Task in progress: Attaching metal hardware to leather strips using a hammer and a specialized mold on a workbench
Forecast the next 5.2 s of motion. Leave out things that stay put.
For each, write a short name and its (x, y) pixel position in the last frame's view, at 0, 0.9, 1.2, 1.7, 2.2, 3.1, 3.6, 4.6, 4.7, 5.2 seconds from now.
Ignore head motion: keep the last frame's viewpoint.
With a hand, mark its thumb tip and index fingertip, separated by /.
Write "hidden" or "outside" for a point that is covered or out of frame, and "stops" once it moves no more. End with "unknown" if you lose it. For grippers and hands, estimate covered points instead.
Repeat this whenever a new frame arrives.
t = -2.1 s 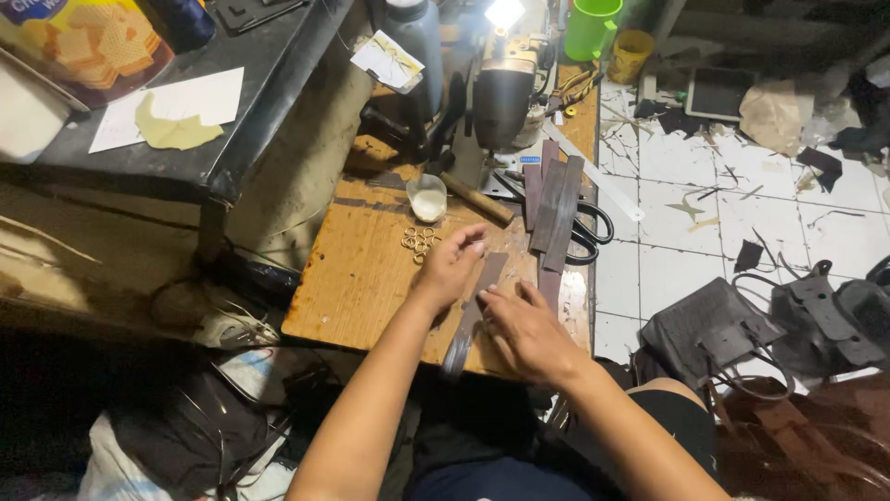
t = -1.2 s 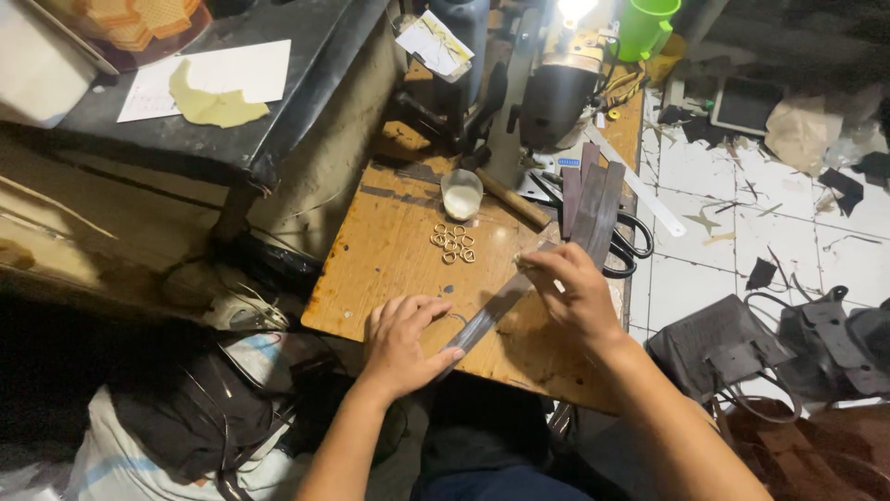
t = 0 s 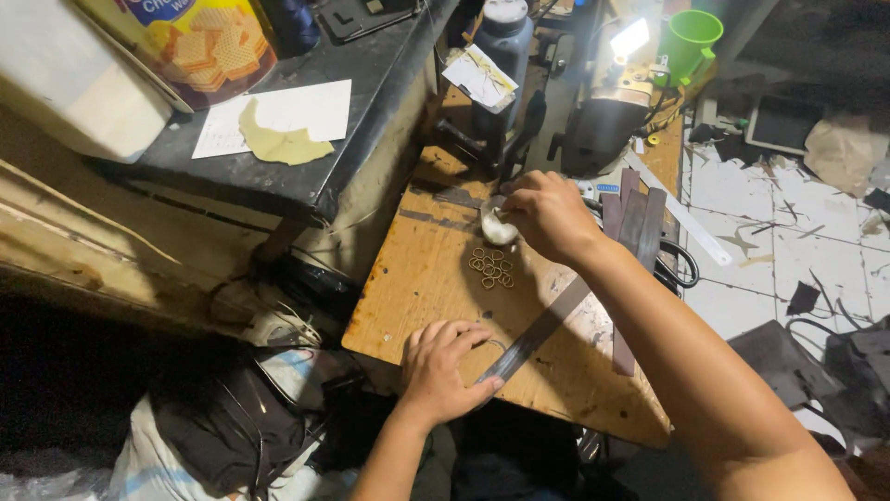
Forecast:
dark leather strip: (537, 333) (535, 337) (536, 337) (532, 341) (534, 338) (532, 340) (520, 340) (506, 338) (508, 338) (513, 347)
small yellowish applicator rag: (498, 213) (539, 332) (565, 305) (526, 341) (567, 320) (529, 352) (566, 267) (495, 205) (515, 211) (557, 300)
left hand: (499, 383)/(492, 339) (501, 384)/(499, 360) (499, 385)/(502, 364) (500, 385)/(502, 365) (501, 385)/(503, 363) (500, 390)/(497, 337) (496, 399)/(502, 352) (503, 409)/(504, 366) (497, 385)/(503, 365) (488, 393)/(503, 366)
right hand: (503, 216)/(501, 215) (550, 334)/(542, 324) (574, 307)/(569, 301) (545, 346)/(533, 341) (577, 325)/(573, 321) (543, 360)/(534, 349) (572, 276)/(568, 262) (501, 209)/(500, 208) (518, 216)/(516, 208) (566, 309)/(559, 296)

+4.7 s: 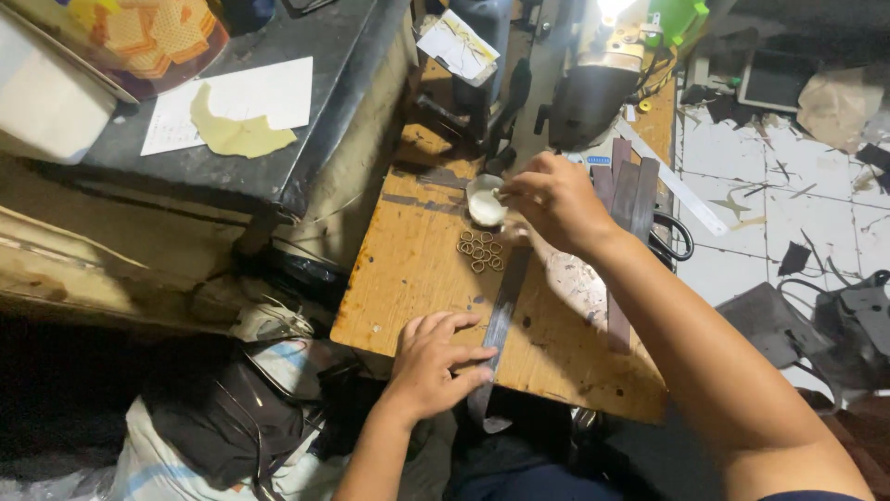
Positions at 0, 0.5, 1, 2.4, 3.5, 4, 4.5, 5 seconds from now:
small yellowish applicator rag: (501, 195) (548, 285) (543, 289) (544, 273) (508, 320) (558, 252) (566, 262) (535, 306)
right hand: (504, 200)/(502, 192) (557, 294)/(550, 280) (554, 288)/(547, 284) (552, 268)/(547, 267) (517, 317)/(511, 310) (566, 254)/(563, 248) (578, 264)/(574, 262) (542, 311)/(537, 302)

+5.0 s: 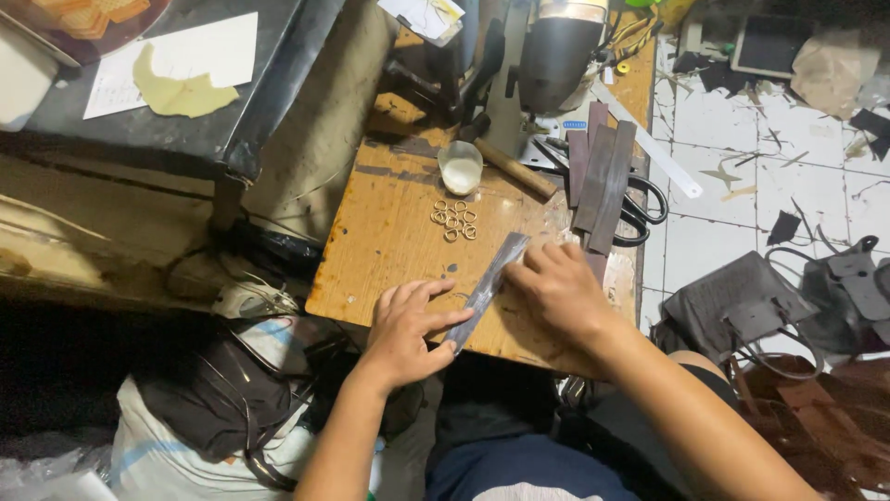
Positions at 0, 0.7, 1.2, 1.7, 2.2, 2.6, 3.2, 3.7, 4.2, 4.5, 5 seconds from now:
dark leather strip: (476, 305) (478, 304) (492, 287) (486, 282) (491, 287) (505, 324) (446, 312) (459, 296) (482, 283) (475, 291) (465, 298)
small yellowish applicator rag: (506, 273) (549, 223) (540, 269) (486, 297) (533, 280) (521, 410) (563, 343) (551, 253) (509, 263) (501, 263) (474, 281)
left hand: (453, 349)/(469, 319) (455, 347)/(470, 315) (483, 299)/(496, 268) (472, 325)/(487, 279) (474, 327)/(490, 293) (515, 335)/(514, 285) (417, 333)/(396, 294) (445, 362)/(429, 325) (493, 365)/(457, 316) (484, 367)/(455, 322) (483, 367)/(456, 321)
right hand: (513, 277)/(508, 268) (555, 232)/(553, 222) (546, 283)/(538, 265) (497, 301)/(489, 293) (532, 288)/(528, 273) (532, 409)/(517, 405) (577, 341)/(560, 342) (558, 256)/(567, 261) (512, 262)/(506, 254) (512, 262)/(510, 264) (481, 280)/(479, 280)

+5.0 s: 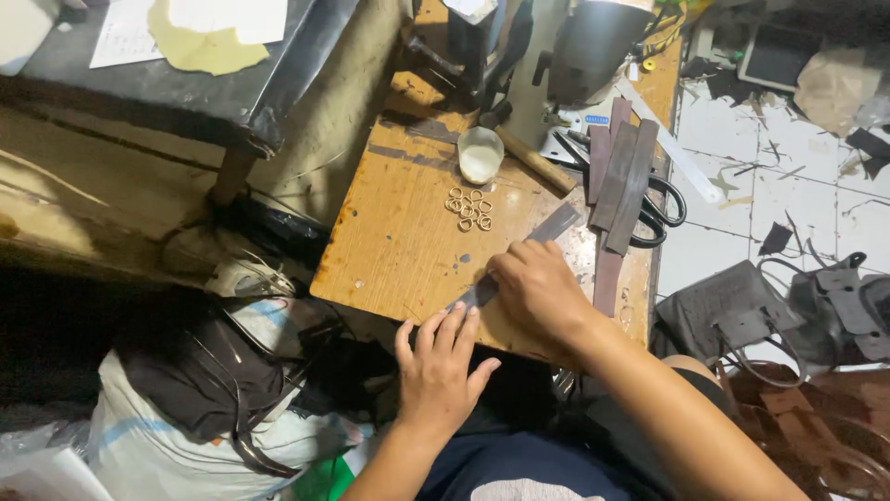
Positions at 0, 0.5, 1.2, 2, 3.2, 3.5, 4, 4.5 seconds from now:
dark leather strip: (484, 289) (508, 273) (496, 295) (647, 178) (610, 203) stops
small yellowish applicator rag: (492, 273) (572, 223) (612, 325) (626, 312) (743, 327) (713, 335) (665, 261) (628, 147)
left hand: (497, 361)/(474, 313) (464, 350)/(479, 313) (472, 337)/(453, 331) (670, 196)/(642, 134) (552, 299)/(570, 300) (557, 300)/(578, 296) (580, 311)/(562, 320) (574, 307)/(564, 311)
right hand: (499, 273)/(497, 273) (579, 229)/(577, 215) (634, 337)/(625, 321) (650, 329)/(642, 309) (763, 343)/(779, 342) (724, 350)/(739, 350) (686, 283)/(689, 270) (642, 162)/(637, 140)

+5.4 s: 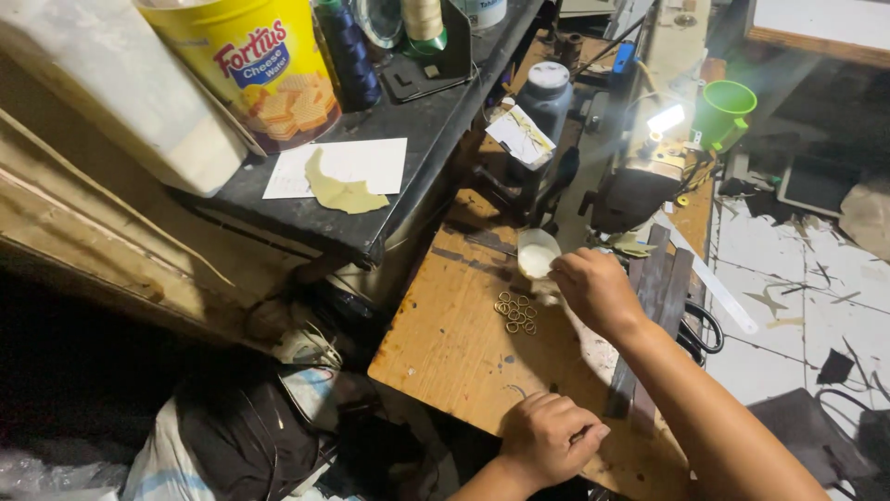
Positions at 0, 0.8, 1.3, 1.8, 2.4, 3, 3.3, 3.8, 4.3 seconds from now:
small plastic cup of white liquid: (537, 256) (564, 243) (729, 223) hidden hidden hidden hidden hidden hidden
black iron cobbler's anvil: (512, 181) (512, 181) (512, 181) (512, 181) (512, 181) (510, 181) (509, 192) (516, 285) (559, 415)
glue-stained white paper piece: (520, 136) (520, 136) (520, 136) (520, 136) (520, 136) (516, 129) (517, 142) (532, 241) (575, 409)
right hand: (554, 270)/(556, 273) (577, 265)/(586, 260) (740, 243)/(737, 241) (675, 171)/(671, 164) (725, 189)/(722, 195) (506, 145)/(519, 139) (508, 160)/(521, 151) (530, 270)/(541, 253) (579, 450)/(578, 408)

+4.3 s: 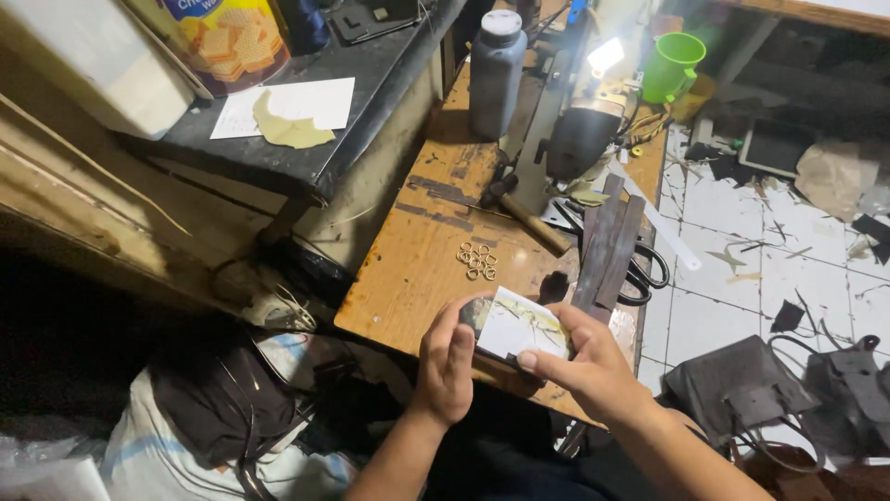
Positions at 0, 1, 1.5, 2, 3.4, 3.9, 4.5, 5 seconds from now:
black iron cobbler's anvil: (512, 341) (509, 344) (543, 341) (556, 345) (558, 316) (563, 308) (558, 307) (538, 354)
glue-stained white paper piece: (521, 328) (544, 342) (737, 371) hidden hidden hidden hidden hidden
left hand: (467, 331)/(482, 298) (478, 308)/(479, 332) (570, 377)/(555, 304) (588, 335)/(562, 338) (557, 332)/(580, 294) (572, 331)/(563, 335) (586, 342)/(571, 345) (544, 328)/(539, 315)
right hand: (521, 360)/(524, 327) (582, 311)/(559, 305) (765, 347)/(778, 338) (646, 402)/(663, 391) (570, 332)/(577, 337) (553, 387)/(557, 345) (556, 371)/(558, 380) (556, 370)/(544, 347)

